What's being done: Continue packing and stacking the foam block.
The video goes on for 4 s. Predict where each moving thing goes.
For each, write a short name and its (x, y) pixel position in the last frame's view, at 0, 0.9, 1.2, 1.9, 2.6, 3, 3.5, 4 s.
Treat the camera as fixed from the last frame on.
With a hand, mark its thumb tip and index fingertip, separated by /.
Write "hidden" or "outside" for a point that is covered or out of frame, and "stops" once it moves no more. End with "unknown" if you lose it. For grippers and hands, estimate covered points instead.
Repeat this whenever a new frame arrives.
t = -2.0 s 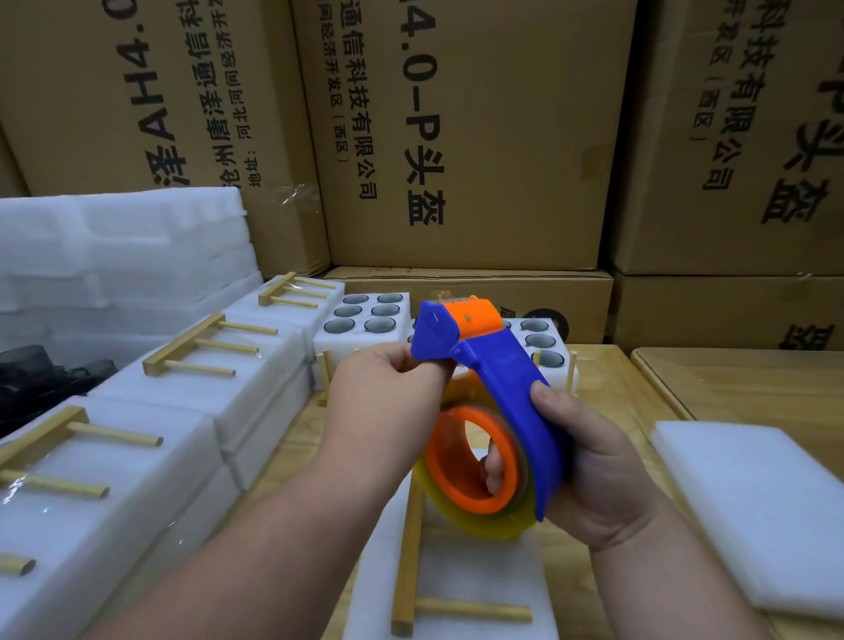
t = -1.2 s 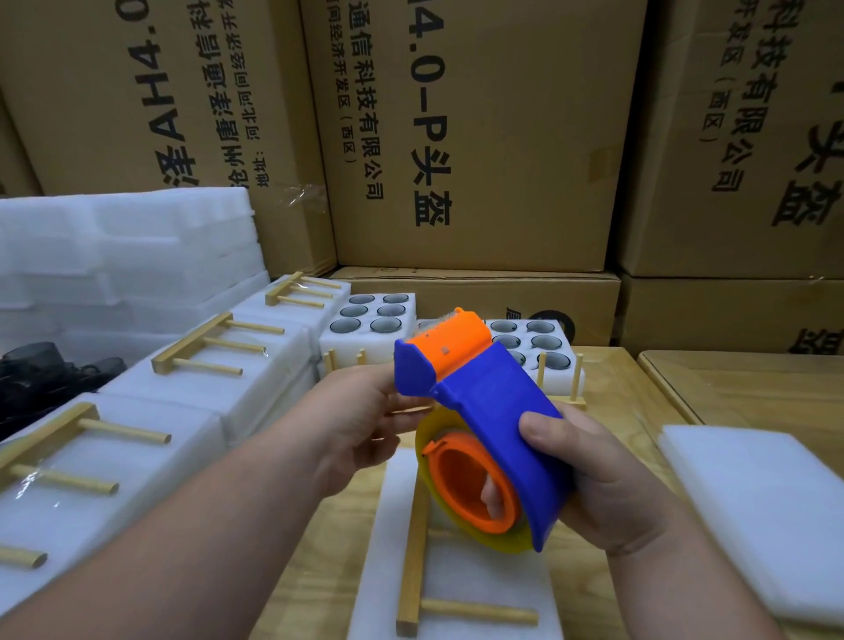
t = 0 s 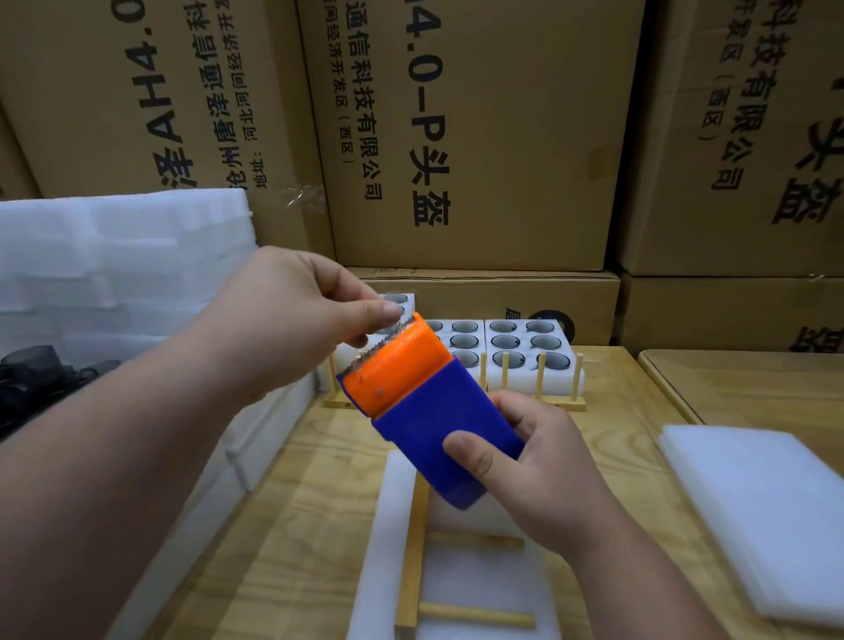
blue and orange tape dispenser: (429, 409) (615, 419) (610, 382) (506, 378) (537, 384) (602, 445) (612, 537) (609, 538)
left hand: (405, 302)/(380, 320) (278, 324)/(275, 342) (297, 427)/(301, 446) (348, 514)/(346, 538) (352, 571)/(356, 580) (351, 539)/(342, 533) (559, 580)/(495, 471) (572, 586)/(482, 458)
right hand: (450, 439)/(452, 419) (631, 399)/(618, 404) (573, 305)/(589, 338) (418, 320)/(470, 320) (454, 348)/(497, 339) (528, 408)/(592, 410) (572, 503)/(639, 519) (655, 584)/(576, 456)

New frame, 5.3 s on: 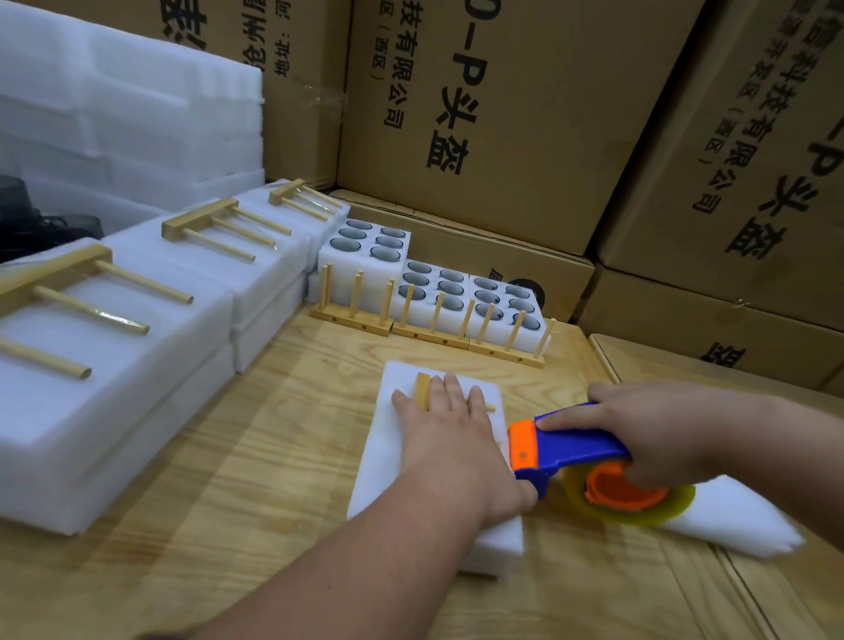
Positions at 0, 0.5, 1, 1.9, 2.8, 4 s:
blue and orange tape dispenser: (593, 465) (602, 488) (616, 496) (611, 424) (568, 416) (568, 416)
foam block with wooden rack taped on: (438, 462) (438, 462) (438, 462) (438, 462) (438, 462) (412, 465)
left hand: (525, 479)/(474, 381) (527, 480)/(474, 380) (525, 478)/(474, 380) (521, 473)/(474, 380) (526, 463)/(473, 382) (491, 458)/(460, 380)
right hand: (609, 462)/(527, 419) (611, 485)/(530, 436) (622, 485)/(541, 446) (568, 412)/(571, 376) (541, 437)/(542, 429) (479, 444)/(482, 447)

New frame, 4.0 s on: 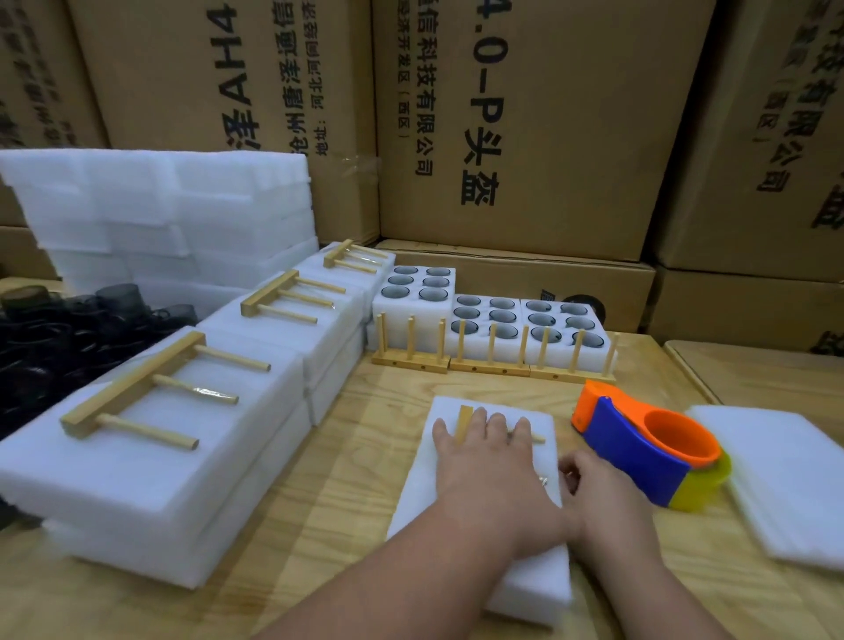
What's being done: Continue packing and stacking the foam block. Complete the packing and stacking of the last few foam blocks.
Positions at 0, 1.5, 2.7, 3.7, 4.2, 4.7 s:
foam block with wooden rack taped on: (485, 504) (370, 391) stops
foam tray of six glass cups: (415, 292) (415, 292) (415, 292) (415, 292) (414, 287) (424, 271)
left hand: (567, 492)/(522, 411) (431, 429)/(427, 399) (515, 495)/(509, 436) (524, 461)/(522, 413) unknown
right hand: (554, 476)/(557, 479) (548, 464)/(555, 482) (519, 448)/(532, 459) (417, 299)/(405, 272) (425, 310)/(394, 298) (437, 286)/(414, 263)

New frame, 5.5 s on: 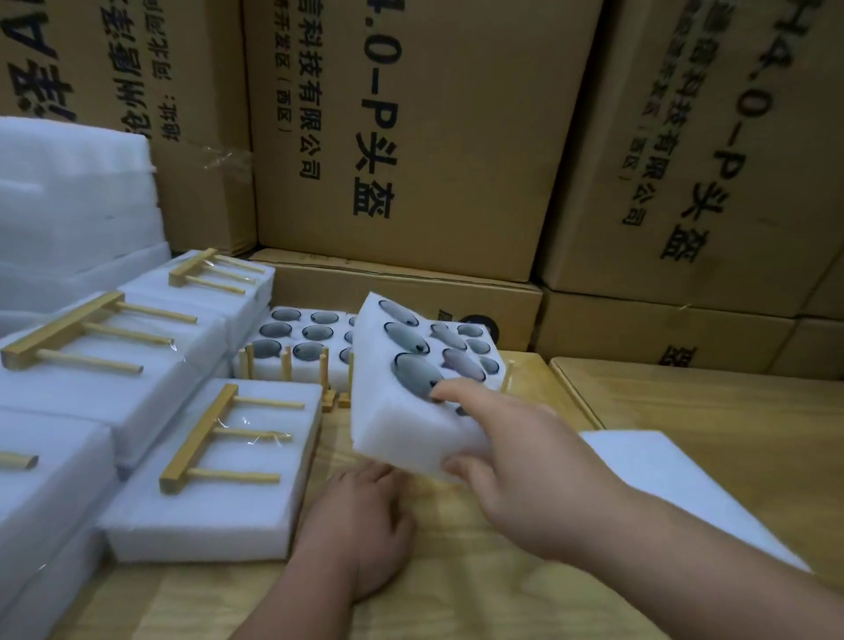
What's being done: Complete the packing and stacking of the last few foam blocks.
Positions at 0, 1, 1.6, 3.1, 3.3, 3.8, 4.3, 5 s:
foam tray of six glass cups: (425, 383) (433, 607) (436, 604) (453, 639) stops
thin white foam sheet: (686, 482) (686, 482) (686, 482) (664, 495) (666, 495) (675, 480) (686, 471) (660, 388)
left hand: (411, 511)/(414, 482) (368, 526)/(374, 474) (373, 551)/(371, 482) (383, 551)/(373, 485) stops
right hand: (446, 454)/(430, 389) outside (394, 490)/(415, 440) (674, 491)/(741, 492) (671, 491)/(739, 502) (700, 470)/(742, 443) (768, 443)/(760, 425) (754, 367)/(749, 352)

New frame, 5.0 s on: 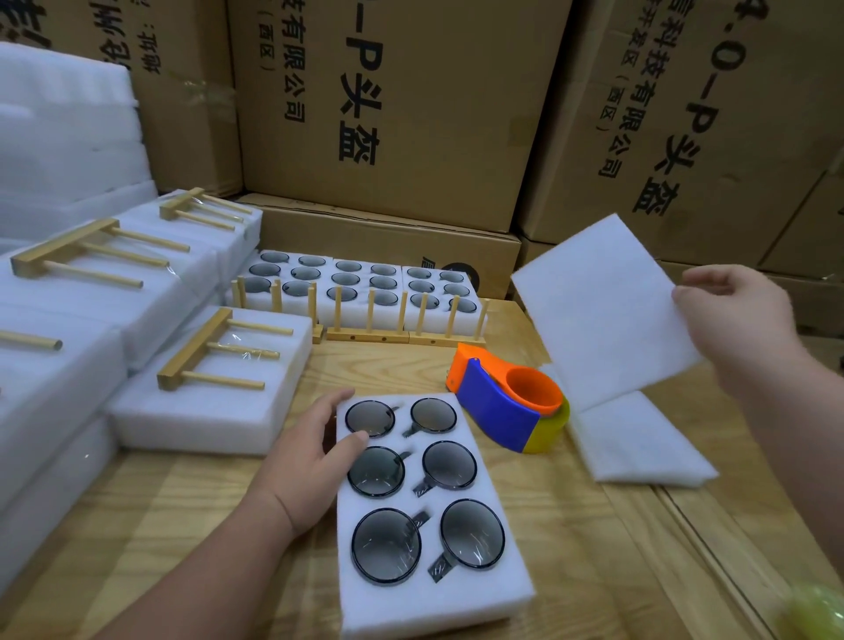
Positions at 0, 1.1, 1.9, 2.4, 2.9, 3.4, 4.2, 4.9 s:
foam tray of six glass cups: (425, 501) (426, 513) (430, 539) (436, 599) (438, 619) (437, 622) hidden hidden
thin white foam sheet: (609, 313) (420, 347) (415, 416) (420, 469) (428, 497) (426, 498) (405, 481) (405, 481)
left hand: (363, 433)/(356, 389) (361, 431)/(374, 401) (347, 414)/(376, 404) (326, 425)/(366, 394) (333, 411)/(351, 386) (341, 422)/(359, 397) (341, 413)/(353, 388) (289, 263)/(286, 276)
right hand: (683, 287)/(681, 275) (484, 358)/(458, 318) (464, 385)/(466, 388) (470, 466)/(449, 364) (474, 487)/(444, 394) (400, 425)/(400, 381) (349, 482)/(356, 400) (366, 468)/(340, 378)

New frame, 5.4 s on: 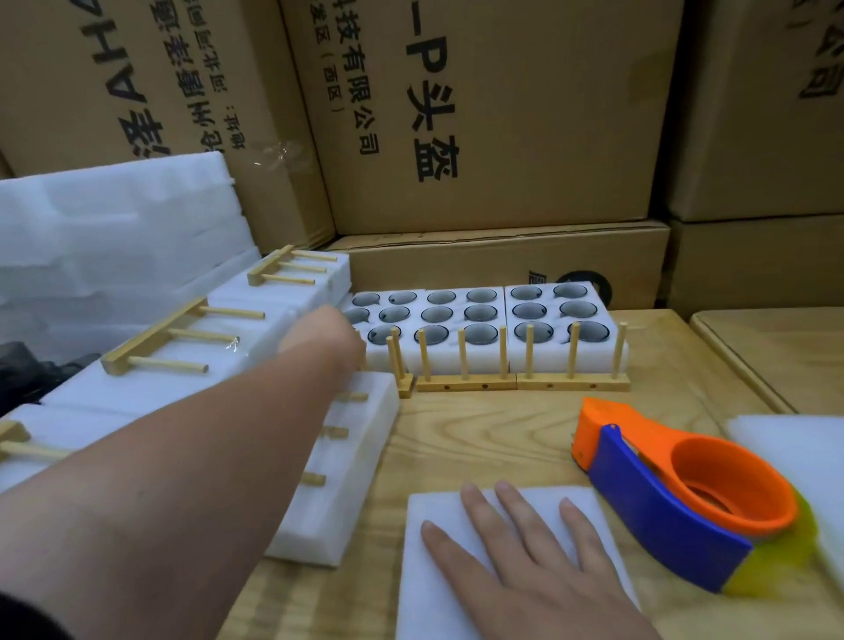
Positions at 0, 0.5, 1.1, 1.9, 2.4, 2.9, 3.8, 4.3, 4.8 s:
wooden three-peg rack: (367, 359) (375, 337) (411, 467) outside outside (531, 632) (524, 480) (526, 569) outside
left hand: (353, 344)/(342, 355) (356, 293)/(359, 317) (483, 347)/(512, 333) (411, 610)/(411, 509) (443, 598)/(469, 503) (426, 522)/(466, 566) (419, 517)/(465, 525) (427, 528)/(463, 498) (442, 553)/(459, 492)

